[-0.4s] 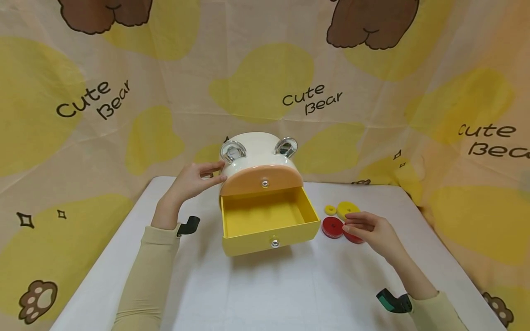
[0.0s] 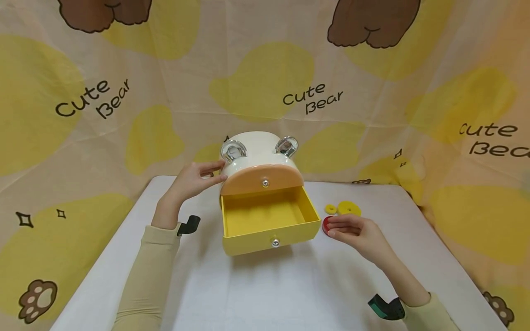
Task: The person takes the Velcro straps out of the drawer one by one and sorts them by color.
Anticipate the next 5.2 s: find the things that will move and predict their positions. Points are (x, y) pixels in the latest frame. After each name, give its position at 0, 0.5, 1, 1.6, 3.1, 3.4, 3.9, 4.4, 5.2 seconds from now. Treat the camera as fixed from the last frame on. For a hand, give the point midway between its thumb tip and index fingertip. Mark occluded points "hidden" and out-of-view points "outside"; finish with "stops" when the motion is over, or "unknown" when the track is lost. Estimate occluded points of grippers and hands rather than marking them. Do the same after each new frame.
yellow drawer: (270, 222) (270, 222) (270, 222) (270, 220) (262, 203) stops
right hand: (326, 229) (295, 241) (279, 245) (274, 240) (262, 208) (262, 205) (263, 204) (268, 212) (261, 223)

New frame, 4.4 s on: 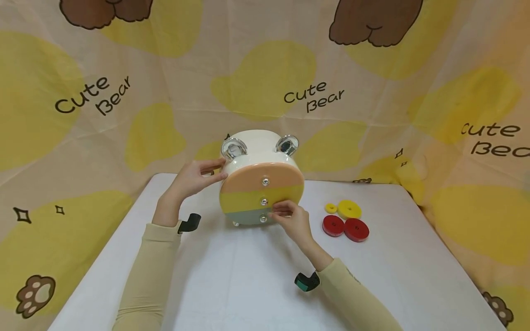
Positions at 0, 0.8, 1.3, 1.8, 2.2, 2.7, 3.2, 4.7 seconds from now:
green drawer: (261, 217) (261, 217) (261, 217) (261, 217) (262, 218) (263, 221) (264, 224) (266, 232)
right hand: (268, 211) (261, 221) (260, 221) (260, 221) (261, 225) (263, 230) (263, 236) (266, 254)

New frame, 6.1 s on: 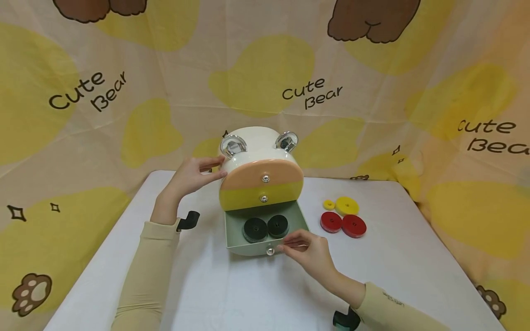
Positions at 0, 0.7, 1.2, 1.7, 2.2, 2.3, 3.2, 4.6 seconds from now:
right hand: (279, 246) (278, 219) (274, 216) (271, 220) (270, 222) (269, 223) (267, 228) (276, 222)

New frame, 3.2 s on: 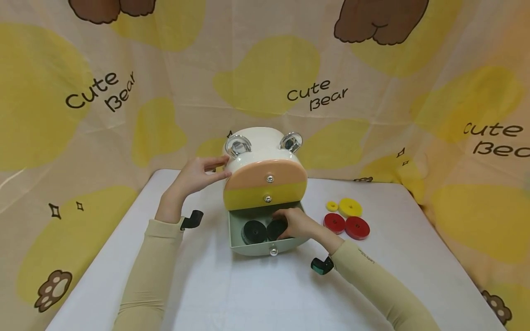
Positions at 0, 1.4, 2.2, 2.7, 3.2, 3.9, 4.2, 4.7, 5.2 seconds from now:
smaller black Velcro roll: (277, 229) (288, 224) (298, 219) (315, 219) (332, 222) (340, 236) (339, 241) stops
right hand: (271, 228) (281, 222) (293, 218) (310, 218) (327, 222) (334, 235) (333, 240) stops

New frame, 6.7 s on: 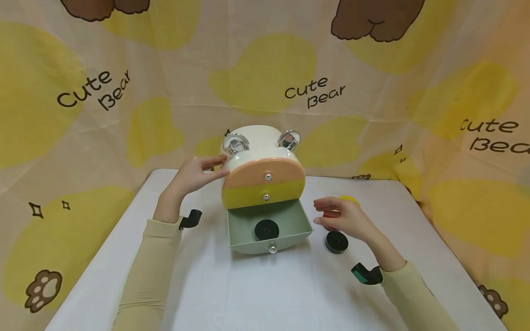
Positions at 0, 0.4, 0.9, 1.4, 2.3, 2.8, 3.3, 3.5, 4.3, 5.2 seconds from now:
larger black Velcro roll: (267, 230) (267, 230) (267, 230) (267, 230) (268, 228) (267, 229) (267, 226) (268, 225) (283, 217) (313, 213)
right hand: (311, 213) (295, 213) (275, 215) (266, 221) (265, 230) (265, 231) (264, 229) (265, 228) (280, 220) (312, 215)

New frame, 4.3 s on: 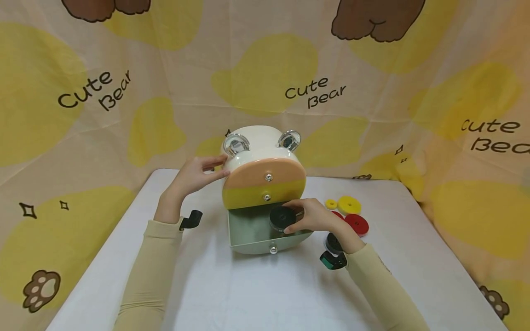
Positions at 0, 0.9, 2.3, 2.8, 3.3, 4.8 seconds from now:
larger black Velcro roll: (283, 218) (314, 214) (352, 228) (360, 236) (366, 245) (363, 247)
right hand: (280, 220) (312, 215) (352, 229) (358, 237) (364, 246) (363, 248)

